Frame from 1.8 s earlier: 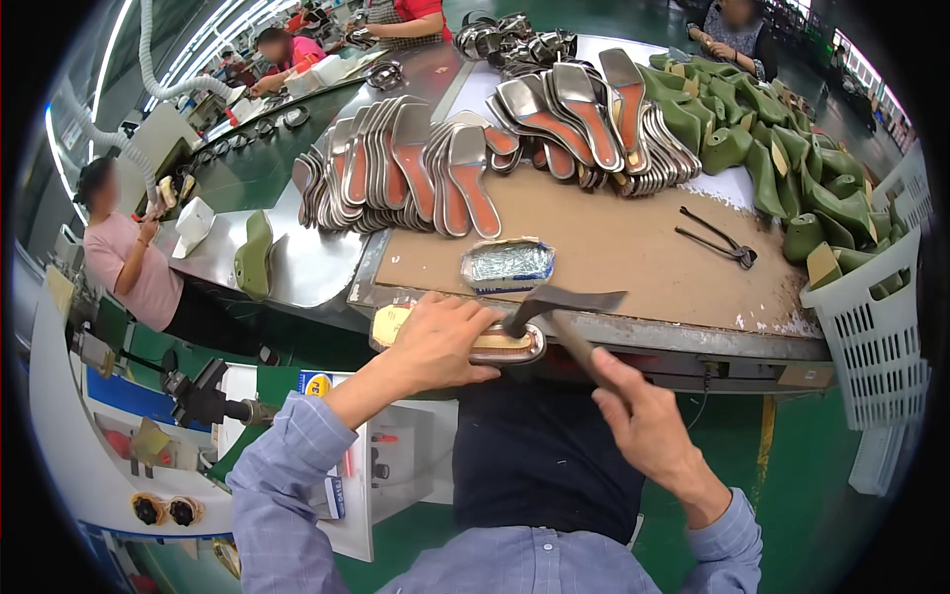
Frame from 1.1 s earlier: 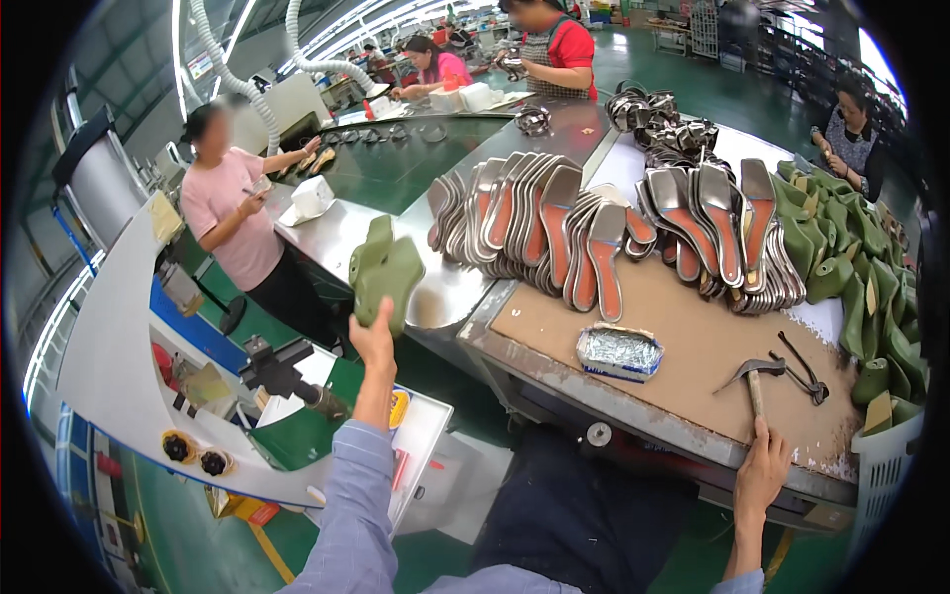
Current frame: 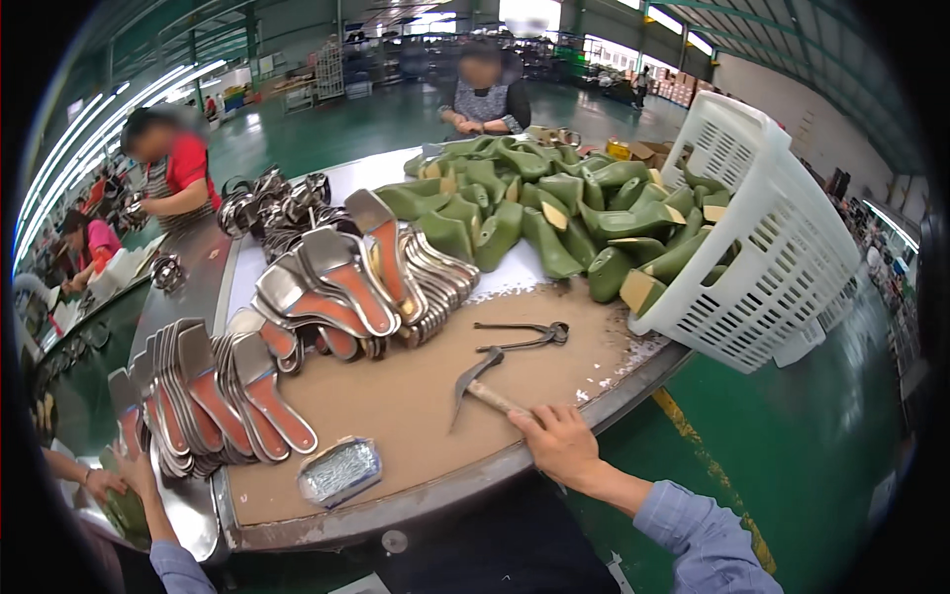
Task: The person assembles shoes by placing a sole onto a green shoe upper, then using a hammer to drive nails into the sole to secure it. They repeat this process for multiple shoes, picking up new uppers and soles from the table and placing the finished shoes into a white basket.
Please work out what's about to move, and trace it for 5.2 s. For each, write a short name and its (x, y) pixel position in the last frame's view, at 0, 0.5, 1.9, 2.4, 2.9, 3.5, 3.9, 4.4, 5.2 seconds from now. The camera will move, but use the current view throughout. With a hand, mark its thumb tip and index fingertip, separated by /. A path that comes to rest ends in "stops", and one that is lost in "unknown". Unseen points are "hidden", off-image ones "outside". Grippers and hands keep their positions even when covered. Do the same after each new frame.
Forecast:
cobbler's hammer with wooden handle: (493, 396) (500, 407) (500, 407) (500, 407) (500, 407) (500, 407) (500, 407) (500, 394) (466, 465)
green shoe last: (548, 245) (541, 244) (352, 589) (326, 578) (352, 568) (344, 571) (346, 582) (343, 579) (344, 574)
silver-edged orange insole: hidden hidden (287, 501) (310, 549) (345, 540) (330, 544) (325, 563) (332, 558) (332, 555)
left hand: (135, 451)/(120, 438) (139, 464)/(140, 459) (322, 569)/(355, 531) (254, 570)/(237, 545) (351, 465)/(345, 452) (334, 452)/(333, 435) (365, 532)/(358, 525) (377, 530)/(372, 527) (381, 560)/(346, 519)
right hand: (532, 434)/(515, 414) (561, 258)/(558, 270) outside/(416, 549) (392, 554)/(368, 524) (392, 554)/(375, 527) (396, 554)/(373, 526) (412, 544)/(389, 499) (531, 433)/(515, 407) (525, 524)/(505, 489)

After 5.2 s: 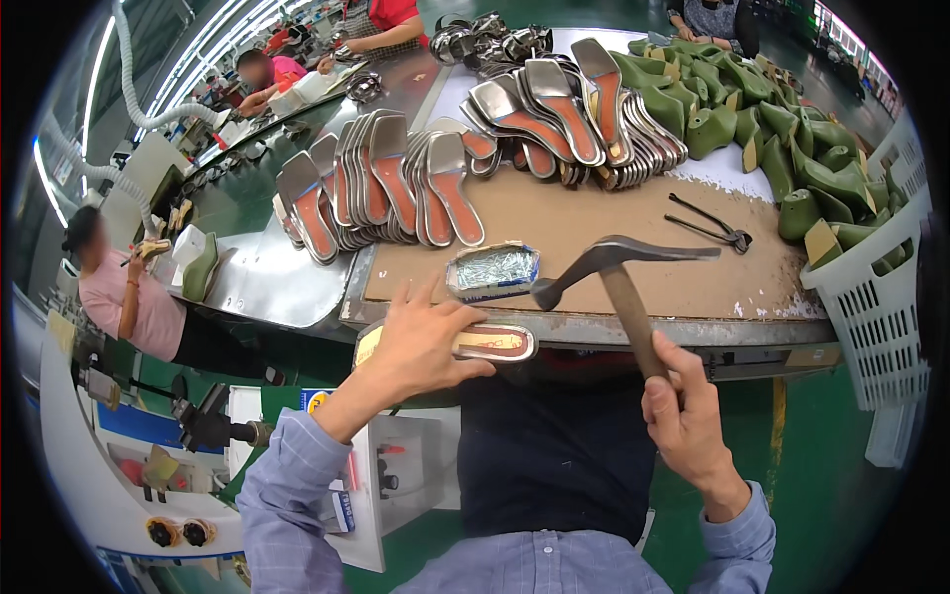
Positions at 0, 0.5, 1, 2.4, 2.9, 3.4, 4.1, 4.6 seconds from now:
cobbler's hammer with wooden handle: (625, 301) (603, 325) (646, 243) (694, 274) (687, 270) (692, 290) stops
green shoe last: (448, 359) (451, 356) (445, 360) (273, 253) (263, 263) stops
green shoe last: hidden hidden hidden hidden hidden hidden (815, 170) (795, 181)
silver-edged orange insole: (447, 343) (451, 340) (440, 347) (291, 254) hidden hidden hidden hidden
silver-edged orange insole: hidden hidden hidden (530, 117) (532, 123) (462, 58) (447, 280) (465, 296)
left hand: (489, 368)/(481, 312) (489, 366)/(472, 325) (490, 367)/(470, 323) (256, 278)/(236, 277) (586, 145)/(553, 123) (503, 89)/(484, 69) (460, 294)/(469, 289) (477, 312)/(481, 299)
right hand: (644, 391)/(649, 341) (632, 400)/(643, 346) (668, 355)/(688, 287) (697, 324)/(699, 295) (693, 330)/(697, 299) (789, 253)/(798, 216) (822, 179)/(821, 152) (780, 185)/(816, 150)

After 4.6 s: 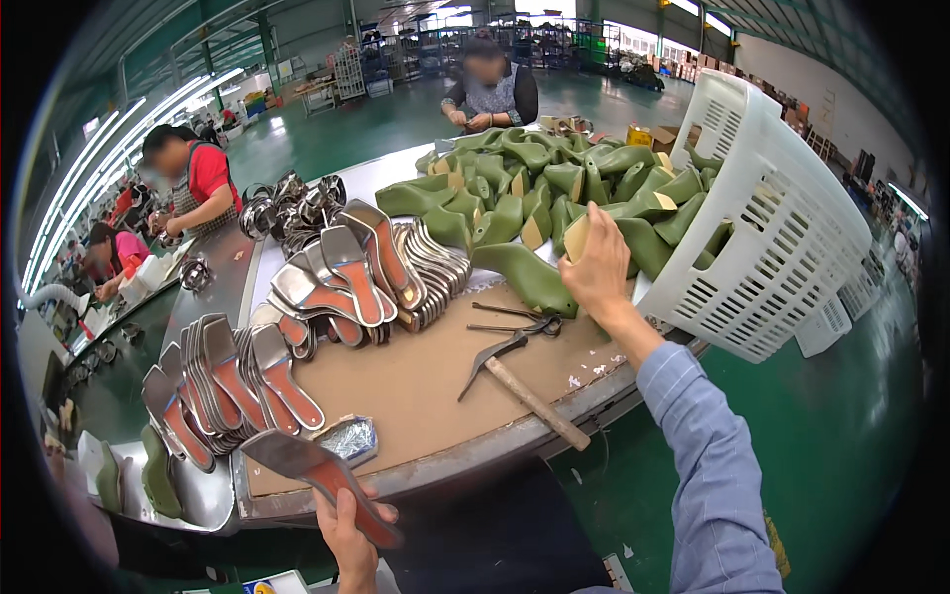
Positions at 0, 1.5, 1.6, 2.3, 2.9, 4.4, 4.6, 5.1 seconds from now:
cobbler's hammer with wooden handle: (520, 389) (520, 389) (520, 389) (520, 389) (520, 389) (395, 483) (457, 432) (471, 434)
green shoe last: (585, 241) (308, 539) (322, 539) stops
silver-edged orange insole: (322, 478) (317, 527) stops
left hand: (337, 489)/(338, 475) (266, 531)/(252, 511) (287, 489)/(289, 462) (354, 423)/(357, 409) (336, 480)/(332, 477) (376, 512)/(359, 490) (372, 533)/(346, 491) (374, 536)/(354, 498)
right hand: (573, 252)/(597, 202) (382, 519)/(360, 506) (383, 517)/(360, 504) (386, 522)/(363, 502) (383, 526)/(359, 506) (448, 516)/(415, 491) (491, 488)/(478, 446) (511, 507)/(491, 467)

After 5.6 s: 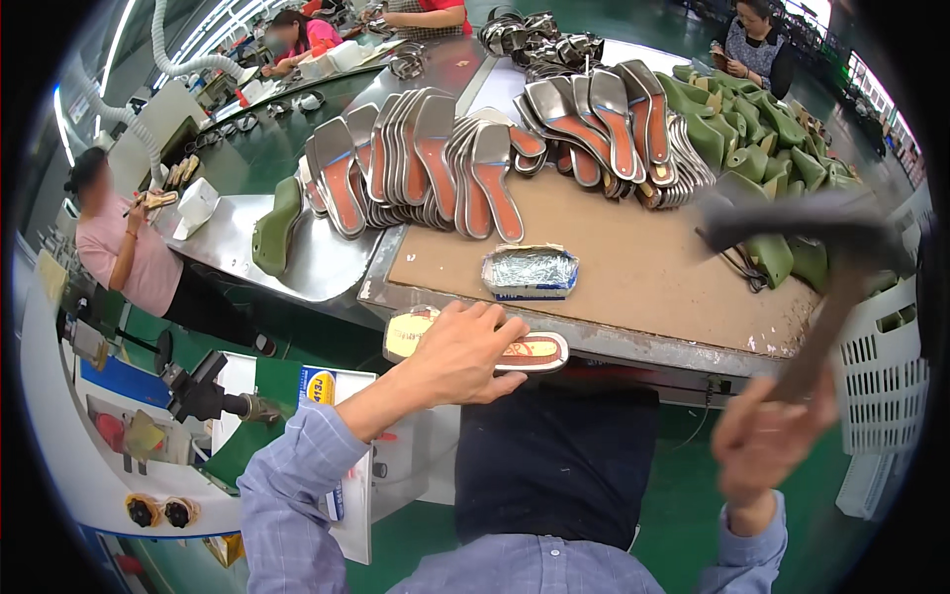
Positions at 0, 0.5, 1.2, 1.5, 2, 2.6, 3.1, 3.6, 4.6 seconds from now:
cobbler's hammer with wooden handle: (834, 307) (678, 291) (678, 298) (682, 295) (690, 303) (678, 295) (679, 298) (671, 292) (687, 311)
green shoe last: (475, 361) (473, 363) (282, 255) (300, 264) (274, 222) (264, 214) stops
silver-edged orange insole: (475, 345) (471, 344) (297, 276) (315, 273) (287, 227) (276, 219) (276, 219) hidden hidden
silver-edged orange insole: hidden hidden hidden (335, 176) (335, 176) (335, 176) (365, 110) (371, 105) (402, 283)
silver-edged orange insole: hidden hidden hidden hidden hidden hidden (376, 89) (414, 103) (490, 138)
left hand: (518, 376)/(518, 331) (511, 370)/(534, 317) (267, 285)/(241, 269) (302, 291)/(275, 301) (273, 239)/(249, 248) (303, 190)/(299, 193) (354, 139)/(346, 113) (369, 144)/(358, 130) (414, 325)/(426, 332)
right hand: (706, 414)/(748, 350) (696, 341)/(690, 306) (698, 348)/(695, 320) (703, 344)/(699, 319) (707, 350)/(710, 331) (702, 346)/(699, 323) (699, 351)/(696, 327) (687, 352)/(683, 326) (828, 262)/(843, 251)

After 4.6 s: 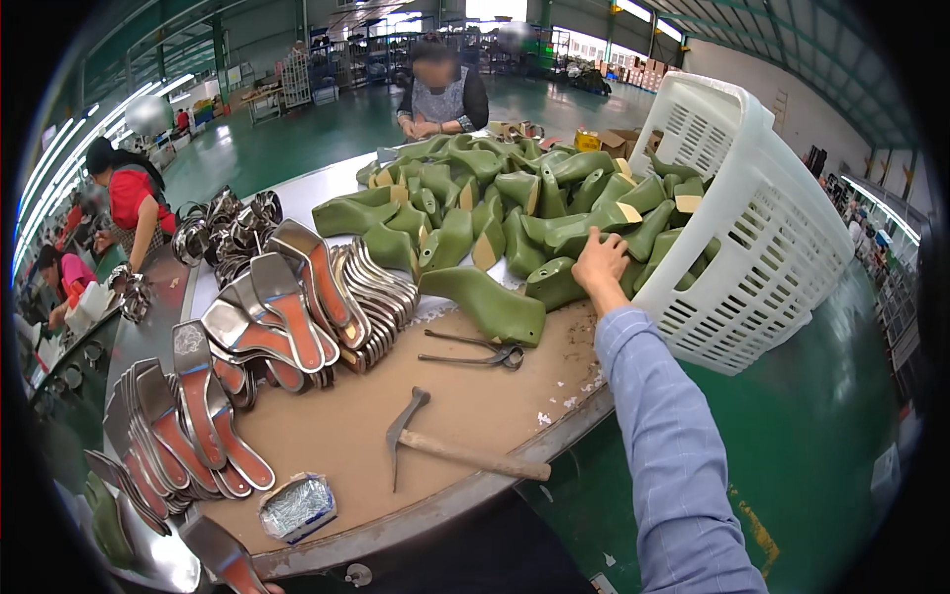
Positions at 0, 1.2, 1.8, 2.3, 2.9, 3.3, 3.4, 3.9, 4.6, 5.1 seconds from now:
green shoe last: (579, 230) (591, 225) (494, 227) (318, 573) (320, 581) (318, 585) (322, 583) (326, 577) (325, 581) (312, 587)
silver-edged orange insole: (226, 557) (311, 580) (358, 532) (269, 528) (293, 564) (302, 571) (306, 568) (311, 562) (306, 562) (298, 575)
left hand: (256, 591)/(271, 586) outside (341, 546)/(337, 521) (262, 584)/(292, 541) outside/(212, 581) (274, 513)/(272, 493) (299, 502)/(296, 485) (314, 486)/(311, 478) (292, 477)/(289, 462) (324, 565)/(320, 560)
right hand: (584, 256)/(595, 233) (570, 257)/(579, 241) (525, 210)/(523, 179) outside/(381, 568) (371, 578)/(336, 557) (360, 581)/(324, 565) (360, 583)/(324, 563) (356, 583)/(321, 563) (359, 584)/(323, 566) (393, 538)/(367, 508)

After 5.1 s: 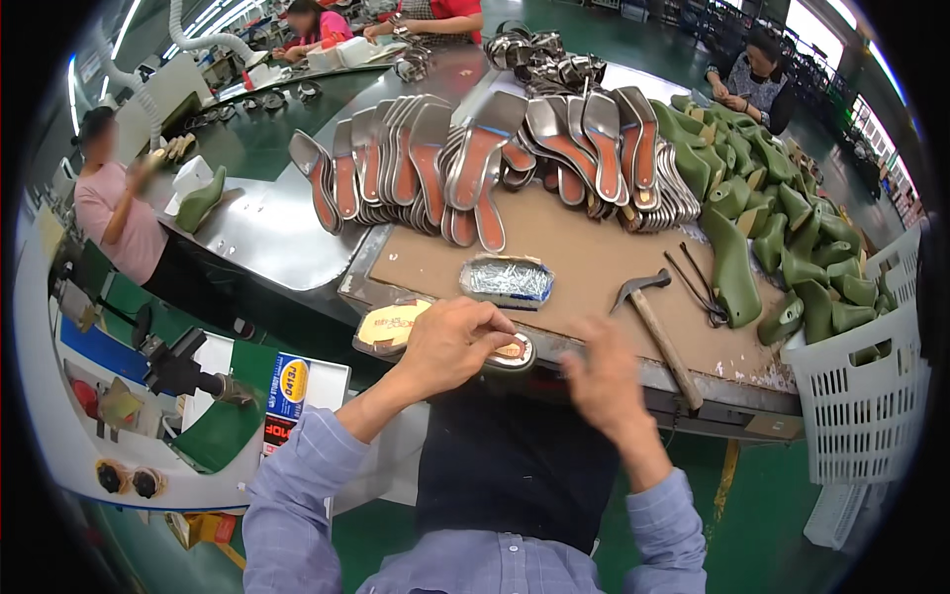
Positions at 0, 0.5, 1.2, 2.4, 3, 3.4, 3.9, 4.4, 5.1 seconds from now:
cobbler's hammer with wooden handle: (655, 328) (674, 323) (654, 342) (850, 314) (615, 319) (643, 336) stops
black metal pincers: (696, 285) (696, 285) (696, 285) (696, 285) (696, 285) (698, 280) (666, 285) (533, 293) (682, 269)
left hand: (500, 336)/(499, 330) (508, 344)/(505, 339) (484, 367)/(481, 319) (489, 367)/(477, 325) (485, 368)/(475, 327) (508, 283)/(504, 274) (503, 265)/(504, 260) (501, 247)/(496, 236) (499, 323)/(488, 321)
right hand: (566, 361)/(581, 319) (676, 367)/(678, 335) (656, 405)/(667, 363) (717, 422)/(727, 366) (644, 377)/(645, 347) (714, 303)/(725, 297) (662, 257)/(661, 268) (516, 305)/(515, 265) (665, 286)/(692, 258)

